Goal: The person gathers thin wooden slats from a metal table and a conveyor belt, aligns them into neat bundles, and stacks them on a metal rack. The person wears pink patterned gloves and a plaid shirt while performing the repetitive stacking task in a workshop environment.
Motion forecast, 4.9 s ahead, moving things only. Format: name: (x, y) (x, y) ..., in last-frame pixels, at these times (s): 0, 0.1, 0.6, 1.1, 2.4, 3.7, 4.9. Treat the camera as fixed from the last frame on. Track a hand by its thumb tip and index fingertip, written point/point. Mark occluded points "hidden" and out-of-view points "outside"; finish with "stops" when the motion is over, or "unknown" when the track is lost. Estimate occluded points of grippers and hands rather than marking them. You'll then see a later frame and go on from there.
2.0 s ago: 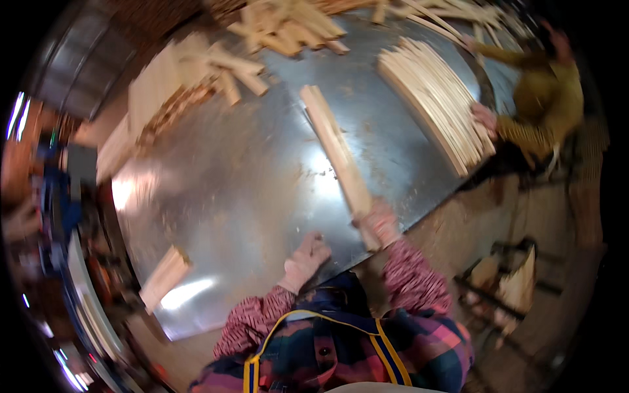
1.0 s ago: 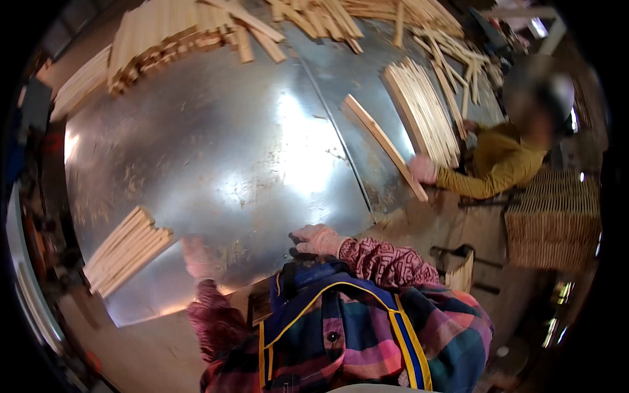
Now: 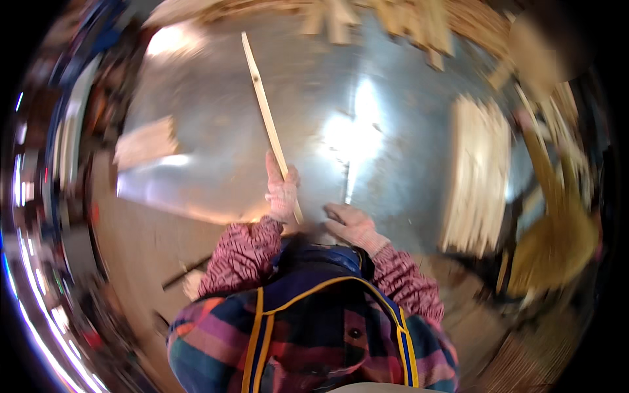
wide batch of long wooden slats: (478, 174) (478, 174) (478, 174) (493, 186) (434, 201) (366, 209) (379, 222)
single long wooden slat: (269, 123) (214, 136) (177, 141) (270, 185) stops
left hand: (292, 172)/(274, 154) (244, 168)/(230, 156) (194, 137)/(200, 145) (386, 194)/(383, 178) (409, 172)/(407, 150) (329, 238)/(327, 223) (373, 253)/(368, 231)
right hand: (330, 225)/(332, 211) (340, 223)/(345, 215) (292, 209)/(298, 203) (486, 204)/(490, 204) (469, 206)/(462, 199) (400, 230)/(400, 220) (432, 244)/(432, 239)

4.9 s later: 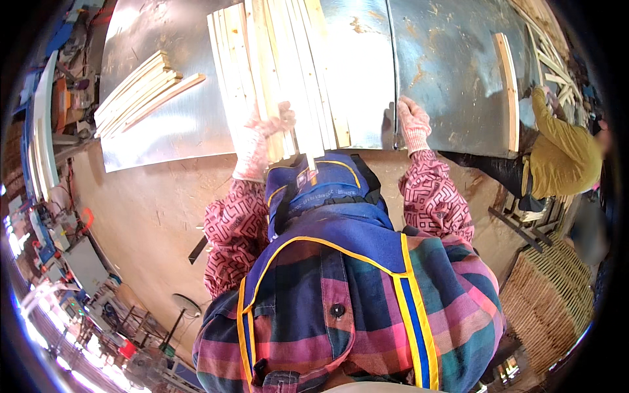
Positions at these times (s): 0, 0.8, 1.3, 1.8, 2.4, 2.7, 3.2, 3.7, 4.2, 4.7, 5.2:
single thin wooden slat: hidden (282, 77) (284, 65) (290, 61) (206, 76) (220, 89) (217, 87) hidden hidden hidden hidden
single knotty wooden slat: (332, 69) (321, 57) (351, 63) (354, 65) (367, 67) (312, 55) (321, 51) (322, 64) (327, 47) (329, 37) (454, 84)
single short wooden slat: hidden hidden hidden hidden hidden hidden (299, 49) (286, 68) (156, 147) (142, 110) (154, 108)
left hand: (277, 116)/(268, 93) (286, 134)/(288, 123) (288, 140)/(261, 121) (281, 135)/(266, 122) (232, 134)/(212, 121) (241, 122)/(223, 117) (333, 112)/(309, 96) (303, 135)/(306, 108) (177, 137)/(180, 141) (172, 97)/(174, 100) (215, 127)/(201, 124)
right hand: (397, 103)/(397, 99) (323, 87)/(337, 85) (350, 95)/(363, 85) (355, 106)/(371, 91) (363, 100)/(376, 92) (313, 96)/(339, 81) (317, 85)/(331, 77) (316, 99)/(330, 87) (382, 60)/(339, 68) (340, 81)/(359, 72) (456, 119)/(458, 108)

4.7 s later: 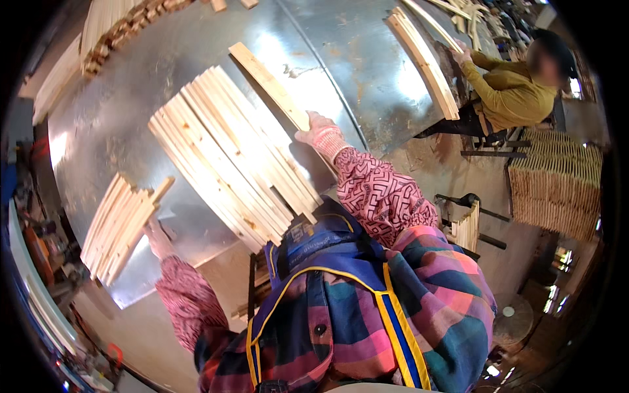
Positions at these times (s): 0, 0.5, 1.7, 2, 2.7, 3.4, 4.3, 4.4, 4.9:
single knotty wooden slat: (285, 103) (393, 85) (422, 68) stops
slim bunch of short wooden slats: hidden (382, 53) (363, 67) (360, 70) (186, 229) (154, 229) stops
bunch of long wooden slats: (426, 61) (426, 61) (421, 55) (413, 63) (330, 45) (275, 115) (282, 115) (275, 116) (294, 103)
pair of wooden slats: hidden hidden hidden hidden hidden hidden (259, 140) (238, 143) (175, 252)
left hand: (151, 217)/(153, 219) (208, 228)/(192, 231) (380, 105)/(366, 100) (377, 107)/(365, 102) (225, 188)/(215, 209) (257, 168)/(242, 164) (268, 155)/(259, 144) (245, 160)/(236, 145) (179, 233)/(171, 250)
right hand: (301, 134)/(311, 117) (404, 109)/(400, 99) (433, 93)/(443, 86) (418, 94)/(425, 92) (366, 90)/(378, 72) (311, 148)/(327, 120) (317, 141)/(321, 126) (305, 141)/(316, 117) (318, 114)/(299, 120)

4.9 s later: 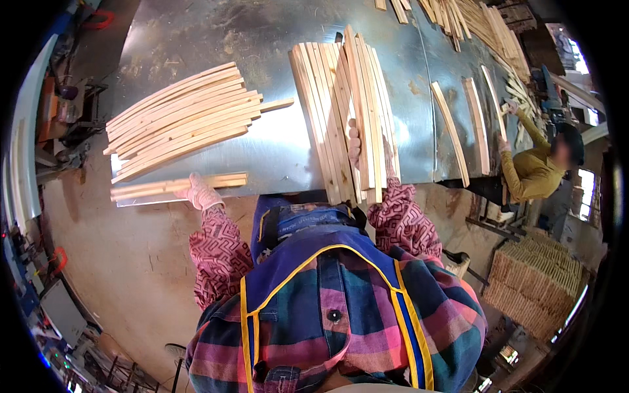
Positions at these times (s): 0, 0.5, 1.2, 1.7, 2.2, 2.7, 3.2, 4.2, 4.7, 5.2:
wide batch of long wooden slats: (334, 120) (334, 120) (334, 120) (345, 115) (343, 132) (344, 71) (292, 69) (302, 42) (354, 40) (304, 53)
bunch of long wooden slats: (362, 116) (355, 120) (405, 105) (375, 116) (372, 146) hidden hidden hidden hidden hidden
pair of wooden slats: (180, 186) (170, 158) (294, 126) (286, 112) (293, 102) hidden hidden hidden hidden hidden
left hand: (195, 170)/(176, 182) (189, 164)/(192, 158) (307, 154)/(284, 141) (306, 128)/(281, 117) (291, 129)/(278, 122) (305, 105)/(268, 73) (298, 147)/(224, 144) (311, 142)/(222, 110) (342, 124)/(265, 75) (278, 107)/(225, 92)
right hand: (376, 134)/(358, 130) (375, 135)/(345, 129) (404, 152)/(410, 129) (381, 132)/(394, 119) (374, 152)/(381, 133) (409, 121)/(409, 92) (379, 81)/(350, 47) (411, 99)/(396, 55) (438, 89)/(424, 67) (376, 84)/(382, 66)

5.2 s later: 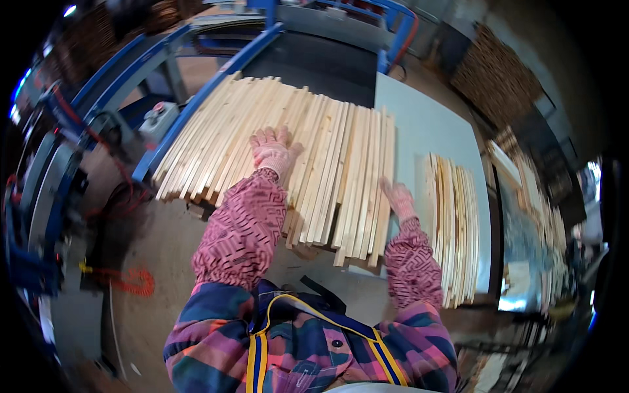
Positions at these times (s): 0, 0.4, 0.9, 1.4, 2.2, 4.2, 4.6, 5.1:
wide batch of long wooden slats: (339, 179) (336, 193) (336, 193) (336, 193) hidden hidden hidden hidden
small bunch of long wooden slats: (384, 182) (388, 207) (407, 192) (404, 213) hidden (554, 280) stops
left hand: (298, 148)/(279, 131) (304, 170)/(290, 152) (213, 150)/(203, 131) (195, 132)/(185, 121) outside (546, 303)/(541, 301) (555, 292)/(550, 292) (559, 286)/(555, 285)
right hand: (379, 192)/(389, 187) (381, 223)/(403, 220) (396, 241)/(416, 232) (396, 247)/(418, 243) unknown

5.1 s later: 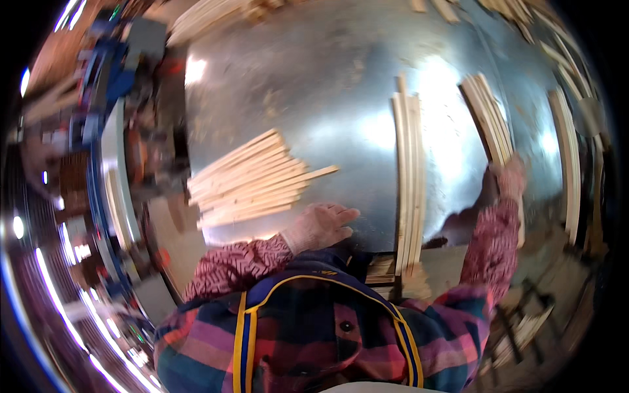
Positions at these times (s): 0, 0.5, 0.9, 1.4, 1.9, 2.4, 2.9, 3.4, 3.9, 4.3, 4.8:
wide batch of shorter uneven wooden slats: (248, 180) (248, 180) (248, 180) (250, 198) (243, 222) (218, 232) (236, 227) (241, 223) (250, 235) (200, 228) (130, 232)
small bunch of short wooden slats: (499, 147) (269, 251) (222, 231) (246, 234) (232, 231) hidden hidden hidden hidden hidden hidden
single short wooden slat: hidden hidden hidden hidden hidden (212, 226) (228, 240) (279, 224) hidden hidden hidden
left hand: (349, 232)/(355, 212) (289, 255)/(291, 227) (252, 247)/(246, 223) (218, 176)/(216, 167) (225, 250)/(222, 231) (210, 265)/(210, 238) (226, 261)/(223, 235) (218, 236)/(210, 221) (226, 244)/(222, 221) (182, 254)/(178, 233) (133, 261)/(125, 253)
right hand: (494, 162)/(510, 150) (303, 247)/(297, 226) (274, 244)/(283, 245) (268, 234)/(283, 237) (267, 234)/(288, 232) (207, 251)/(223, 240) (228, 261)/(233, 254) (279, 243)/(294, 234) (280, 244)/(294, 225) (219, 240)/(224, 215) (137, 219)/(133, 199)

